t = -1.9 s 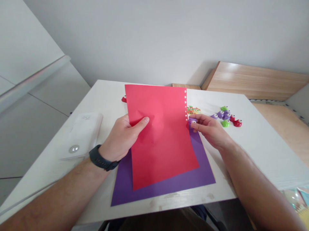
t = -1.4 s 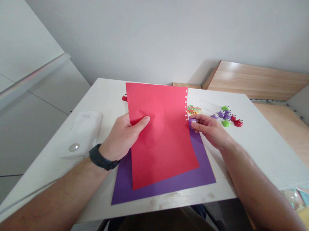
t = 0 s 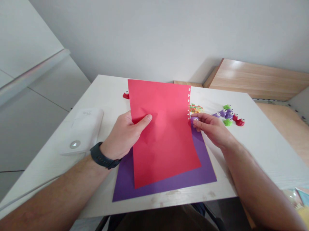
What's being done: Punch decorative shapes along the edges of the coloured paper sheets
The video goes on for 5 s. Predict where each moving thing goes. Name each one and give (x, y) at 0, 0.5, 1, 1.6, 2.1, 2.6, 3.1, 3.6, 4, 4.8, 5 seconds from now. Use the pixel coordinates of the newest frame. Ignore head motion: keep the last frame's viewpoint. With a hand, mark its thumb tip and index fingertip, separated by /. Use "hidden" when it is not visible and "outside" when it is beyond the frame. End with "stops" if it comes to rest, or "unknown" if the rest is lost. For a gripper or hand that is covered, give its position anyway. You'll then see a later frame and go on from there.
left hand: (155, 113)/(155, 111) (155, 113)/(155, 112) (154, 113)/(155, 111) (157, 115)/(157, 110) (156, 115)/(157, 110) (157, 118)/(158, 110) stops
right hand: (193, 122)/(190, 117) (194, 122)/(191, 117) (192, 124)/(190, 118) (191, 127)/(190, 120) (191, 126)/(189, 121) (191, 126)/(189, 122) (189, 127)/(189, 123) stops

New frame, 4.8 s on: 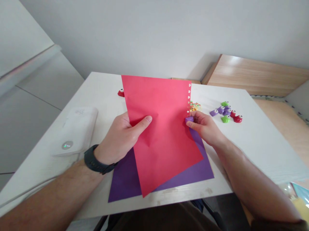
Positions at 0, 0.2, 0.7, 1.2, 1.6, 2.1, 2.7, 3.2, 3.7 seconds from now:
red paper sheet: (161, 131) (161, 131) (159, 130) (159, 130) (159, 130) (159, 130) (158, 130) (158, 131) (160, 138)
purple frog-shaped craft punch: (189, 120) (189, 120) (194, 117) (196, 114) (197, 117) (204, 114) (210, 114) (211, 116) (214, 115)
left hand: (155, 117)/(155, 112) (153, 117)/(154, 110) (151, 114)/(151, 107) (150, 113)/(151, 107) (150, 113)/(151, 106) (150, 113)/(151, 107) (149, 112)/(150, 108) (149, 113)/(150, 108) (152, 118)/(152, 115)
right hand: (184, 123)/(186, 119) (185, 124)/(186, 119) (192, 117)/(192, 113) (198, 113)/(195, 111) (195, 120)/(195, 114) (200, 116)/(202, 112) (206, 114)/(207, 114) (211, 112)/(212, 112) (208, 108)/(210, 104)

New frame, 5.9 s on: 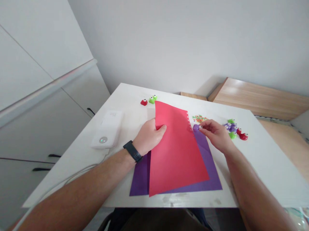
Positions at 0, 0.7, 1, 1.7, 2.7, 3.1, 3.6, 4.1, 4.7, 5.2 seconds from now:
red paper sheet: (174, 146) (174, 143) (174, 141) (175, 139) stops
left hand: (168, 125)/(169, 125) (169, 123)/(167, 122) (169, 123)/(168, 120) (170, 122)/(169, 115) (170, 121)/(169, 115) (170, 122)/(169, 116) (173, 121)/(171, 117) (173, 123)/(172, 118) (173, 121)/(171, 118) (172, 120)/(170, 116)

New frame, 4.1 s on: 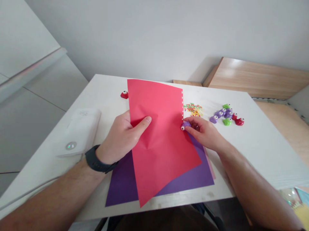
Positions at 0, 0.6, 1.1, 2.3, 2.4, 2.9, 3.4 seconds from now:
purple frog-shaped craft punch: (186, 126) (191, 124) stops
left hand: (154, 118)/(154, 111) (152, 115)/(153, 112) (150, 114)/(151, 109) stops
right hand: (185, 127)/(183, 124) (186, 126)/(188, 121) (192, 124)/(189, 121) stops

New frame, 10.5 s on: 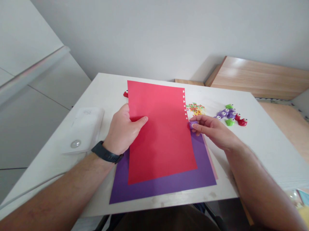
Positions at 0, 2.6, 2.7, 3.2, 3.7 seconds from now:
left hand: (149, 117)/(145, 105) (153, 114)/(145, 101) (154, 115)/(147, 102) (153, 120)/(147, 102) (157, 119)/(156, 113)

